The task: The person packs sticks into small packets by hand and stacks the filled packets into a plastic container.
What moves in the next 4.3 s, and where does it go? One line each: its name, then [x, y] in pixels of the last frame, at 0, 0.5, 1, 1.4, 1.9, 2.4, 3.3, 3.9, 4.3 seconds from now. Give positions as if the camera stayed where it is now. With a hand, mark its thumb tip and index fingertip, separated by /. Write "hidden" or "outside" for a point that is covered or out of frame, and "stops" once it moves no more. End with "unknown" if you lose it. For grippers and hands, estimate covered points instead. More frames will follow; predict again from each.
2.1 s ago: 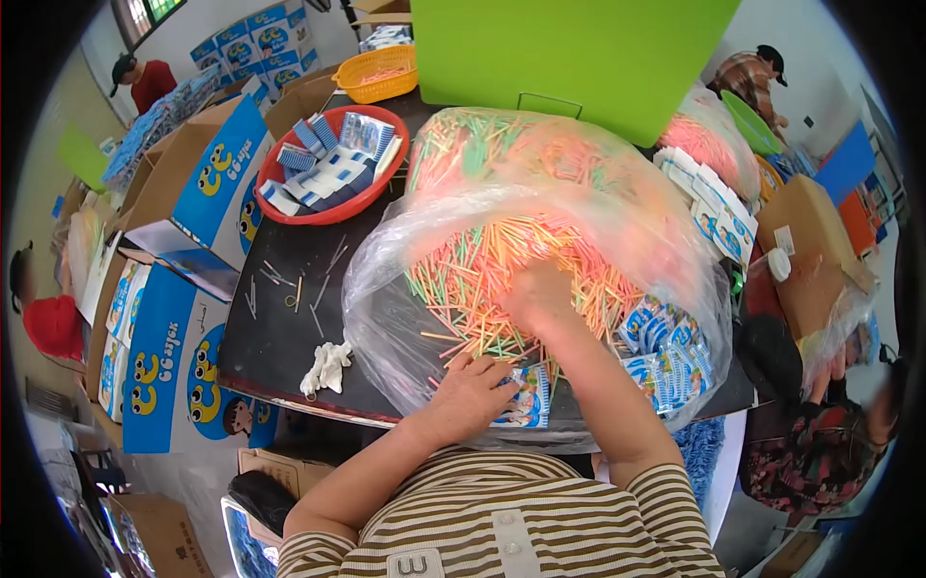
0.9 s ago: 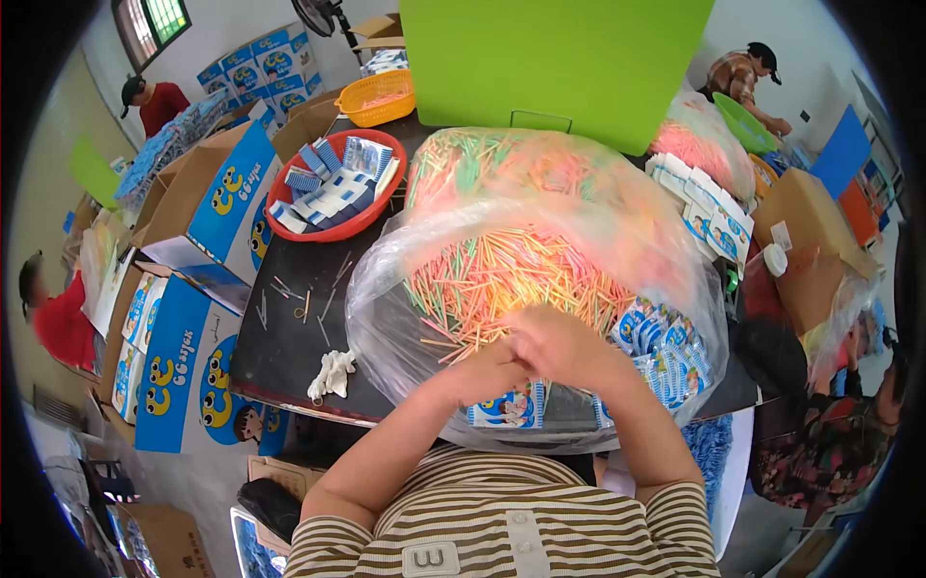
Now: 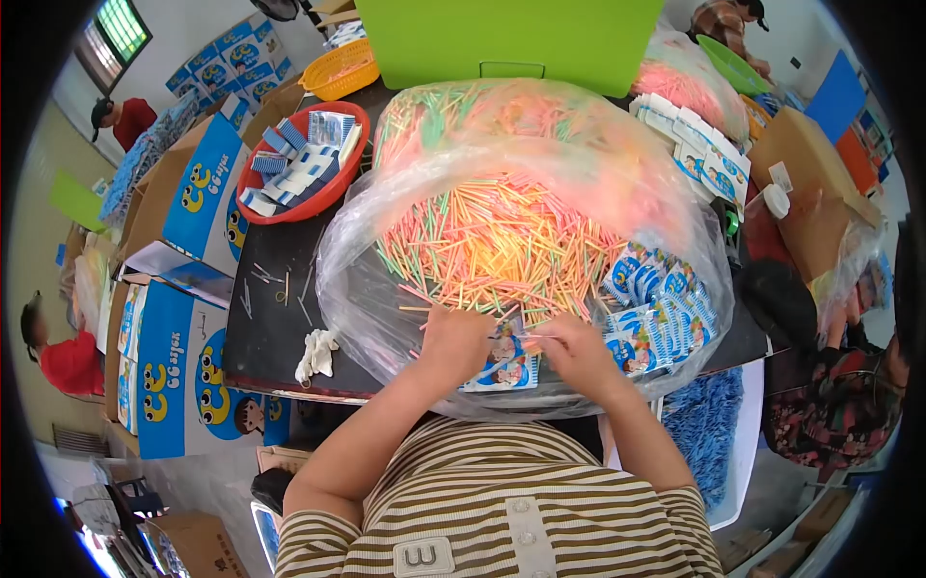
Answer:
blue and white printed packet: [501, 361] [497, 362] [499, 369] [490, 360] [512, 307] [528, 302] [634, 342] stops
bunch of colored sticks: [538, 341] [551, 311] [522, 341] [505, 337] hidden hidden hidden hidden hidden
left hand: [488, 345]/[484, 338] [503, 340]/[501, 338] [504, 350]/[513, 337] [498, 341]/[505, 331] [500, 298]/[514, 286] [511, 331]/[502, 266] [483, 377]/[487, 347] stops
right hand: [541, 341]/[534, 334] [571, 306]/[563, 297] [520, 359]/[512, 344] [517, 351]/[498, 327] [507, 318]/[528, 244] [559, 322]/[548, 304] [519, 294]/[526, 272] [498, 290]/[514, 273] [515, 291]/[516, 279]

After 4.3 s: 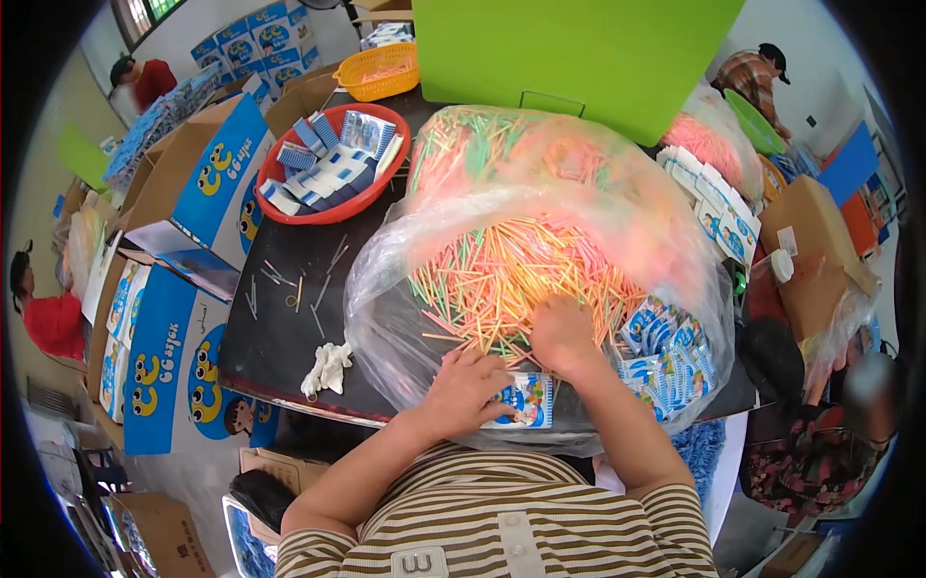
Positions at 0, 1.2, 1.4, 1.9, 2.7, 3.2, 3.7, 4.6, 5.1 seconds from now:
bunch of colored sticks: [556, 306] [514, 297] [509, 307] [516, 331] [542, 371] [585, 387] [560, 384] [579, 369] [578, 360]
left hand: [504, 414]/[513, 384] [500, 283]/[522, 289] [492, 279]/[511, 277] [519, 314]/[529, 307] [551, 402]/[563, 367] [532, 393]/[533, 377] [521, 376]/[528, 365] [520, 381]/[517, 376] [524, 386]/[519, 381]
right hand: [537, 330]/[540, 318] [525, 311]/[524, 274] [543, 297]/[549, 256] [548, 315]/[547, 286] [544, 390]/[544, 380] [588, 397]/[582, 387] [564, 393]/[561, 385] [587, 375]/[587, 365] [586, 368]/[586, 359]

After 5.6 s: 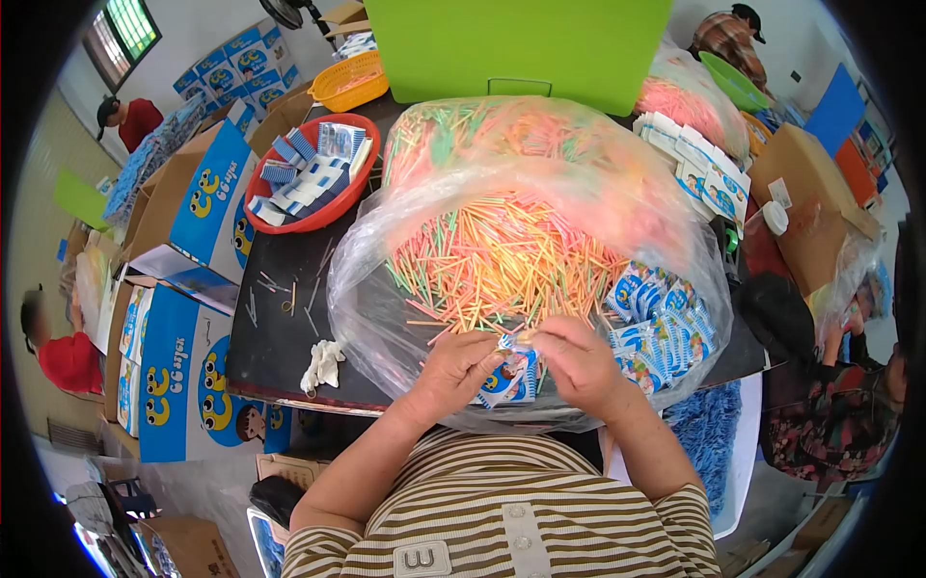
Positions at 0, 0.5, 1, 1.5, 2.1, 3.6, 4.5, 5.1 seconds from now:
blue and white printed packet: [503, 373] [515, 364] [617, 379] [620, 369] stops
blue and white printed packet: hidden [502, 388] [497, 369] stops
bunch of colored sticks: hidden hidden hidden [498, 283] [493, 280] [482, 295] [492, 305] [491, 320]
left hand: [505, 354]/[507, 352] [502, 376]/[516, 351] [499, 387]/[499, 374] [480, 368]/[479, 358] [504, 279]/[513, 276] [497, 300]/[508, 309] [504, 320]/[505, 328] [508, 322]/[518, 325]
right hand: [543, 350]/[533, 338] [551, 390]/[555, 333] [628, 349]/[629, 327] [495, 297]/[509, 290] [487, 308]/[476, 292] [515, 314]/[533, 322] [499, 266]/[492, 270] [495, 339]/[501, 263]

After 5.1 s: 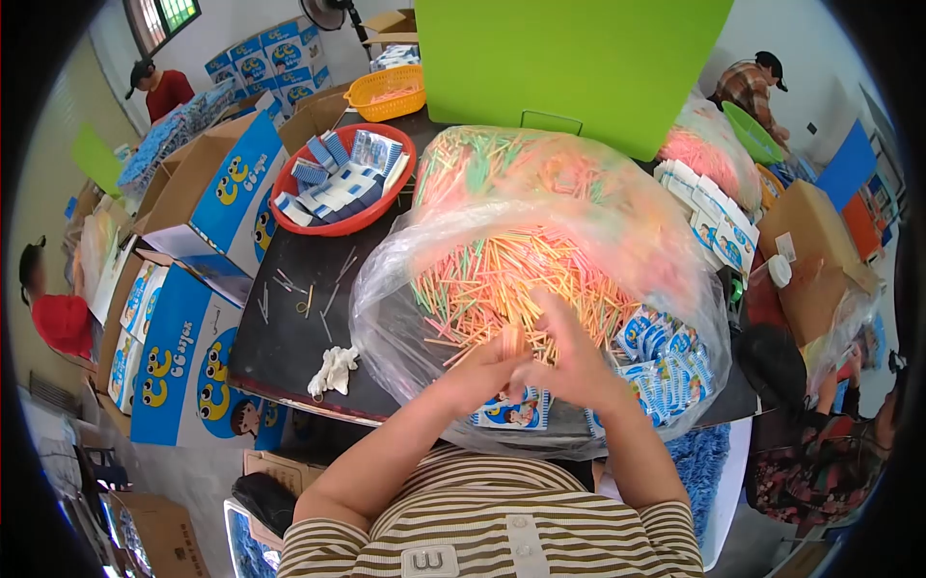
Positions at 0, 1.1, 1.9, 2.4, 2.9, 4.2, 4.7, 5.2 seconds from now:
blue and white printed packet: [505, 397] [505, 397] [510, 391] [507, 402] [516, 403] [515, 389] [517, 371] [557, 378]
bunch of colored sticks: [512, 347] [540, 368] [556, 371] [534, 378] [548, 369] hidden hidden hidden
left hand: [529, 350]/[537, 354] [541, 382]/[535, 363] [525, 371]/[513, 374] [517, 376]/[512, 369] [520, 380]/[530, 370] [517, 368]/[529, 341] [517, 369]/[528, 353] [424, 317]/[491, 445]
right hand: [517, 365]/[532, 294] [547, 376]/[548, 366] [565, 371]/[559, 366] [544, 384]/[537, 375] [563, 372]/[560, 365] [526, 409]/[530, 353] [582, 374]/[595, 321] [653, 401]/[669, 367]

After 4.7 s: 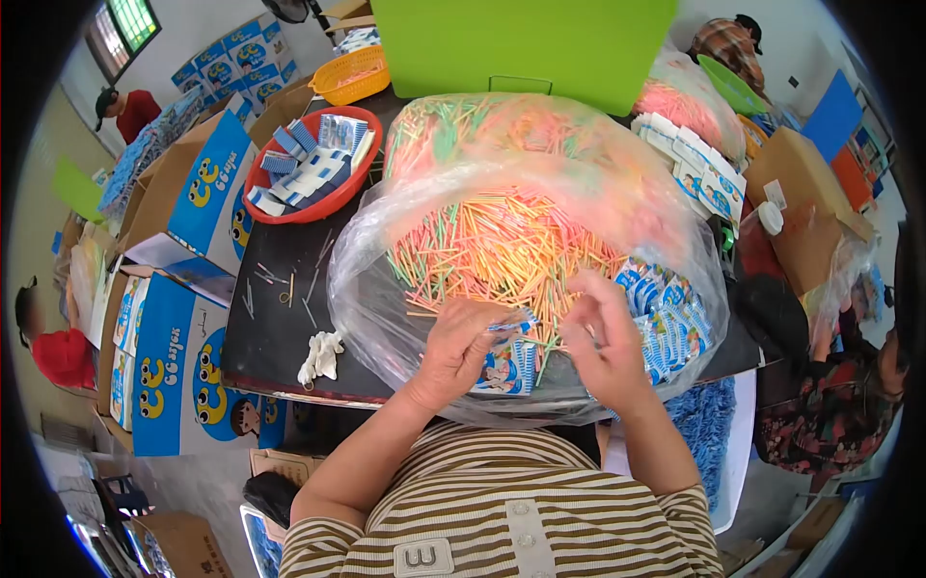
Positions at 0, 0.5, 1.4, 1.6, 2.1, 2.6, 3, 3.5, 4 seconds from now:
blue and white printed packet: [501, 335] [547, 339] [606, 344] [605, 346] stops
left hand: [499, 332]/[509, 315] [354, 271]/[430, 408] [185, 392]/[287, 547] [180, 409]/[286, 556] [186, 451]/outside [196, 476]/outside [214, 483]/outside [503, 386]/[508, 338] [338, 327]/[339, 290]
right hand: [567, 332]/[575, 275] [650, 357]/[663, 321] [639, 351]/[645, 321] [637, 349]/[642, 321] [636, 346]/[637, 319] [629, 347]/[630, 322] [618, 353]/[614, 330] [585, 360]/[571, 337] [651, 343]/[636, 315]

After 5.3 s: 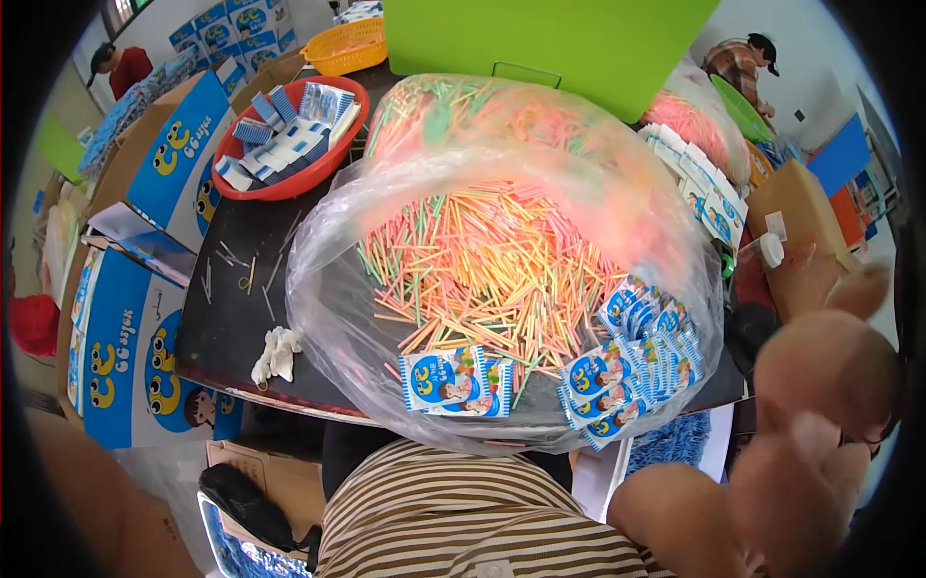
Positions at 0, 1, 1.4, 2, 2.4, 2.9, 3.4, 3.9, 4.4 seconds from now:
bunch of colored sticks: hidden hidden hidden hidden [536, 312] [496, 284] [448, 268] stops
left hand: [344, 416]/[365, 352] [388, 351]/[411, 264] [460, 416]/[477, 367] [475, 401]/[494, 382] [473, 416]/[493, 389] [514, 279]/[523, 271] [421, 234]/[444, 240] [446, 252]/[459, 252] [458, 259]/[465, 267]
right hand: [829, 440]/[843, 284] [604, 362]/[602, 350] [525, 340]/[557, 334] [522, 331]/[531, 308] [534, 328]/[534, 312] [487, 313]/[488, 287] [489, 295]/[498, 268] [469, 317]/[480, 319] [488, 301]/[497, 307]

